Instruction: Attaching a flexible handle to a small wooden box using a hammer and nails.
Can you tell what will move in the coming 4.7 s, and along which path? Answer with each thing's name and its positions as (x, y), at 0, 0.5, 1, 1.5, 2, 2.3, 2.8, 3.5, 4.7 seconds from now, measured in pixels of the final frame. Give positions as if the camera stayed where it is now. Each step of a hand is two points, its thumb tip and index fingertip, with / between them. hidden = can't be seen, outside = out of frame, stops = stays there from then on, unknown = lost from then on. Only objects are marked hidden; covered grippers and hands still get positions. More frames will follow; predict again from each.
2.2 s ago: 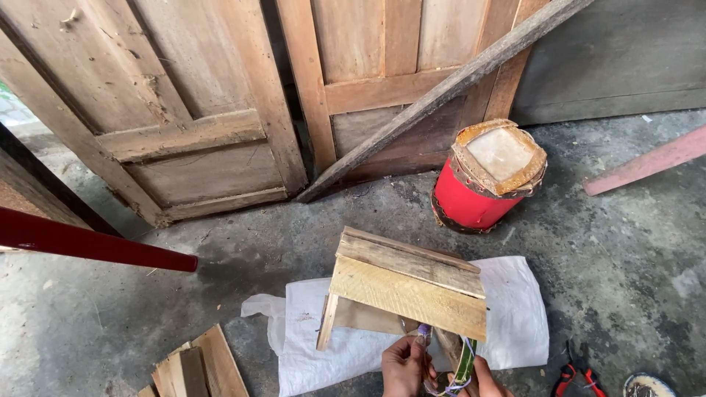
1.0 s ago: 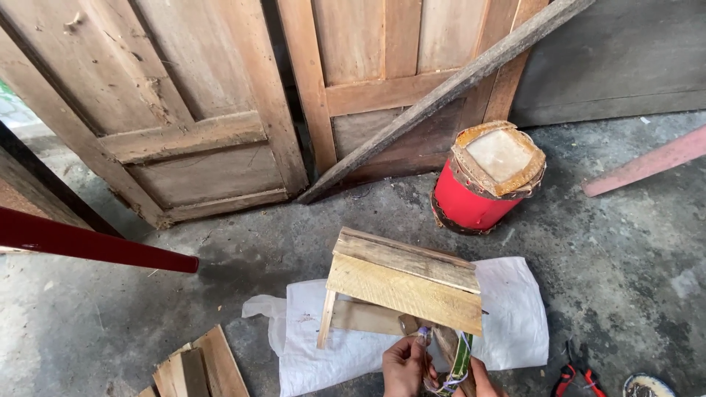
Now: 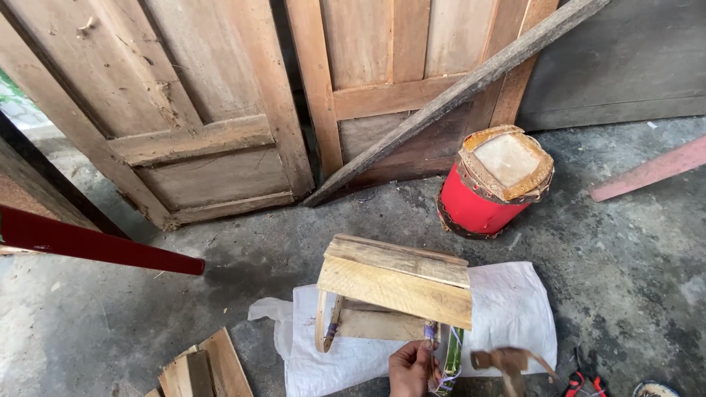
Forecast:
small wooden slat box with bamboo hoops: (394, 299) (391, 299) (399, 296) (402, 295) (398, 291) (400, 294) (396, 292) (409, 293) (400, 291)
left hand: (428, 344)/(437, 349) (425, 344)/(434, 348) (432, 345)/(440, 349) (431, 350)/(441, 351) (309, 330)/(316, 319) (332, 317)/(335, 310) (337, 299)/(337, 306) (342, 302)/(341, 293) (341, 305)/(341, 300)

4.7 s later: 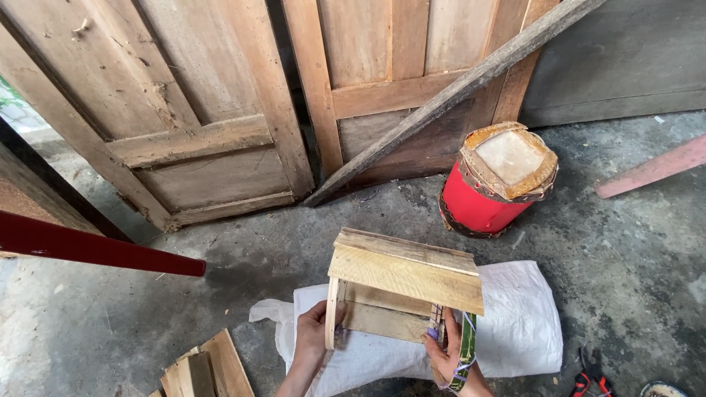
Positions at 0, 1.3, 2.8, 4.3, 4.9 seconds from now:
small wooden slat box with bamboo hoops: (403, 293) (411, 309) (398, 305) (401, 304) (405, 305)
left hand: (343, 309)/(342, 304) (349, 344)/(344, 335) (347, 326)/(342, 321) (343, 331)/(343, 320) (340, 326)/(342, 322)
right hand: (426, 339)/(447, 304) (440, 356)/(457, 317) (434, 339)/(452, 305) (435, 338)/(447, 305) (436, 337)/(446, 305)

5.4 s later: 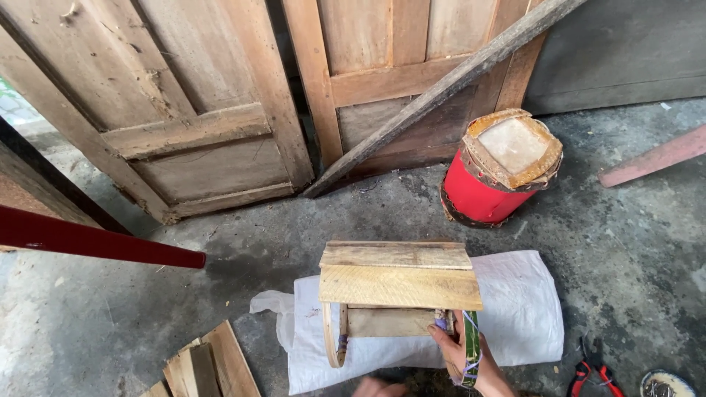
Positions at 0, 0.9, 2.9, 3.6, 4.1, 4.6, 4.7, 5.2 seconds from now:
small wooden slat box with bamboo hoops: (398, 299) (407, 298) (409, 289) (426, 288) (424, 288) (409, 284) (407, 286) (405, 292)
claw hammer with wooden handle: hidden hidden (507, 355) (464, 341) hidden hidden hidden hidden
left hand: (411, 390)/(417, 384) (459, 377)/(456, 375) (446, 375)/(445, 383) (452, 374)/(446, 380) (450, 377)/(447, 381) (443, 375)/(441, 380) (444, 374)/(443, 377) (447, 370)/(447, 374)
right hand: (433, 333)/(443, 301) (431, 334)/(439, 310) (487, 391)/(501, 346) (470, 378)/(478, 335) unknown

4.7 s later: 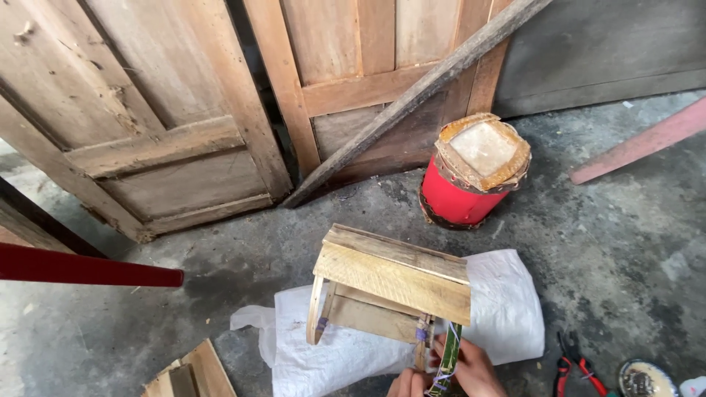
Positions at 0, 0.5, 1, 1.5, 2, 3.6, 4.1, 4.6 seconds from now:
small wooden slat box with bamboo hoops: (389, 292) (387, 298) (374, 296) (376, 292) (385, 285) (376, 291) stops
left hand: (428, 378)/(428, 381) (431, 374)/(430, 377) (432, 370)/(433, 364) (433, 371)/(431, 367) (428, 373)/(433, 359) (422, 369)/(426, 361) stops
right hand: (444, 353)/(441, 347) (435, 334)/(431, 328) (428, 320)/(425, 312) (417, 304)/(426, 294) (416, 307)/(421, 305) unknown

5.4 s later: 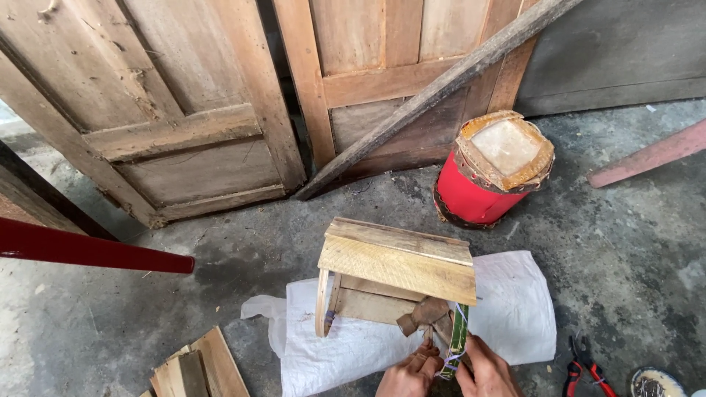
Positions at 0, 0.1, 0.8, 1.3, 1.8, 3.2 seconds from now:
small wooden slat box with bamboo hoops: (394, 283) (394, 283) (407, 279) (415, 284) (409, 282) (400, 282)
right hand: (461, 367)/(454, 326) (462, 366)/(459, 326) (456, 366)/(454, 320) (457, 361)/(459, 319) (456, 366)/(461, 324) (463, 371)/(470, 331)

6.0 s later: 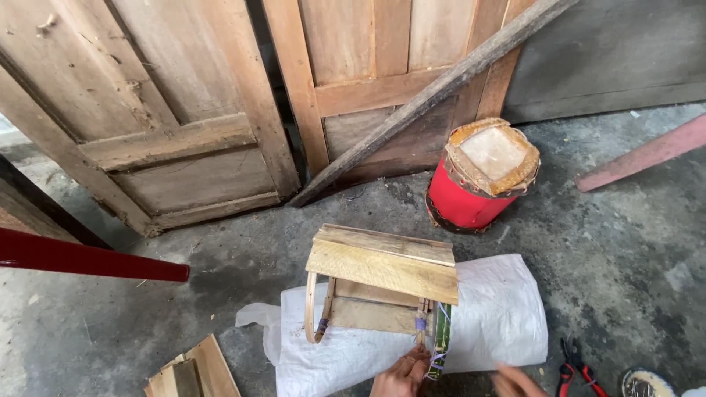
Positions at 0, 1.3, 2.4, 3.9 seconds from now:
right hand: (483, 378)/(481, 354) (450, 322)/(450, 303) (446, 295)/(442, 324) (445, 300)/(441, 335)

